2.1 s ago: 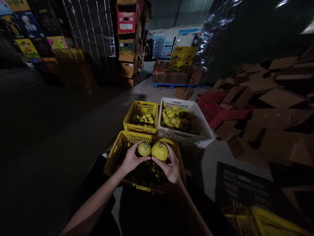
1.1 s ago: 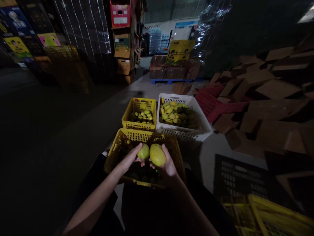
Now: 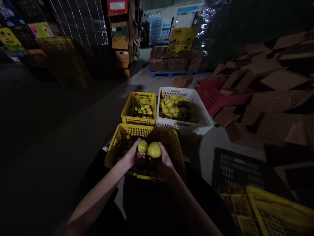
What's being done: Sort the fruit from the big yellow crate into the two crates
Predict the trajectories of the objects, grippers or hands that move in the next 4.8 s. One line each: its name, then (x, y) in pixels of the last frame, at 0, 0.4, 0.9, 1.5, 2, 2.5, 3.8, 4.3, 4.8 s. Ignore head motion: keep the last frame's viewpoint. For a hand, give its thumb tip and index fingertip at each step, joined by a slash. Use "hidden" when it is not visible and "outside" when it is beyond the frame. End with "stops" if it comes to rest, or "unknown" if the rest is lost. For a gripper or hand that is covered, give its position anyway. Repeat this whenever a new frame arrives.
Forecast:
small yellow-green fruit: (143, 146) (142, 140) (143, 141) (142, 137) (140, 138) (141, 139) (143, 144) stops
large smooth yellow fruit: (155, 149) (159, 141) (158, 142) (158, 141) (153, 142) (154, 145) (158, 149) stops
left hand: (141, 137)/(146, 149) (148, 147)/(141, 134) (147, 148)/(143, 134) (141, 141)/(138, 132) (136, 135)/(139, 132) (140, 137)/(142, 137) (144, 147)/(144, 140) (141, 143)/(143, 141) (143, 141)/(144, 138)
right hand: (158, 140)/(152, 147) (152, 145)/(164, 137) (152, 148)/(163, 137) (158, 145)/(161, 136) (159, 143)/(158, 139) (157, 143)/(153, 140) (163, 138)/(154, 142) (163, 139)/(158, 142) (161, 142)/(154, 141)

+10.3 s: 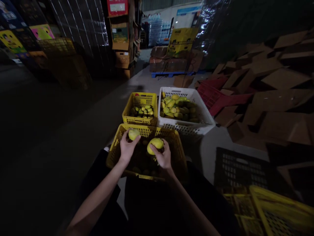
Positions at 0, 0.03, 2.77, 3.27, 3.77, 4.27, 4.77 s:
large bumpy yellow fruit: hidden hidden hidden hidden hidden (158, 145) (171, 152)
left hand: (138, 136)/(131, 130) (139, 137)/(131, 129) (124, 156)/(124, 152) (135, 160)/(133, 158) (134, 155)/(133, 150) (149, 131)/(150, 133) unknown

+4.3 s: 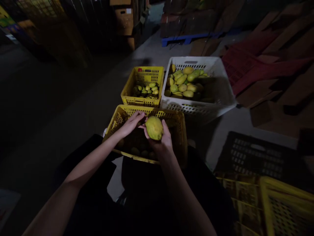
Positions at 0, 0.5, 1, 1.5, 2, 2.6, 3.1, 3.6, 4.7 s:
large bumpy yellow fruit: (154, 128) (169, 136) (183, 139) (167, 126) (157, 124) (155, 126) (153, 127) hidden (154, 131)
small green and yellow fruit: hidden hidden hidden (131, 113) (135, 121) (137, 123) (137, 123) (135, 126) (136, 127)
right hand: (162, 121)/(156, 121) (175, 128)/(170, 128) (188, 133)/(180, 130) (182, 124)/(170, 119) (162, 125)/(158, 121) (158, 126)/(148, 130) (163, 121)/(147, 129) unknown

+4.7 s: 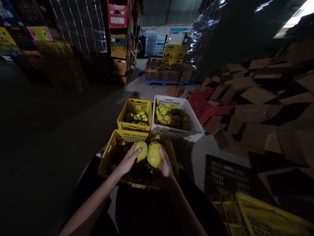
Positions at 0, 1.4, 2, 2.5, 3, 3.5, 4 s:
large bumpy yellow fruit: (155, 154) (149, 155) (156, 151) (157, 150) (156, 149) (152, 148) (153, 148)
small green and yellow fruit: (141, 150) (138, 151) (139, 144) (142, 147) (141, 144) (138, 144) (140, 148)
left hand: (141, 148)/(144, 145) (135, 141)/(138, 159) (143, 150)/(135, 138) (145, 154)/(141, 142) (137, 145)/(136, 140) (135, 140)/(139, 142) (136, 140)/(144, 154)
right hand: (159, 148)/(156, 143) (151, 148)/(146, 152) (153, 152)/(158, 143) (151, 153)/(158, 142) (155, 154)/(159, 144) (159, 148)/(155, 147) (156, 144)/(150, 147)

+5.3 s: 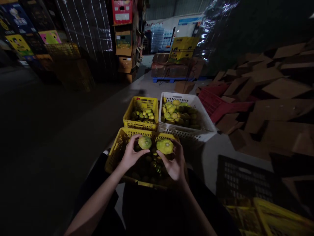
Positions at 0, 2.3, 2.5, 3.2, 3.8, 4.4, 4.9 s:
large bumpy yellow fruit: (165, 146) (157, 154) (157, 153) (163, 146) (165, 156) (175, 154) (156, 164)
small green and yellow fruit: (145, 142) (144, 149) (144, 149) (147, 143) (141, 147) hidden hidden
left hand: (149, 150)/(142, 137) (141, 140)/(146, 153) (141, 140)/(147, 154) (149, 150)/(143, 138) (139, 138)/(145, 140) unknown
right hand: (159, 150)/(169, 140) (161, 144)/(147, 148) (162, 144)/(148, 149) (158, 152)/(167, 141) (169, 147)/(160, 144) (179, 147)/(173, 143) (160, 155)/(151, 157)

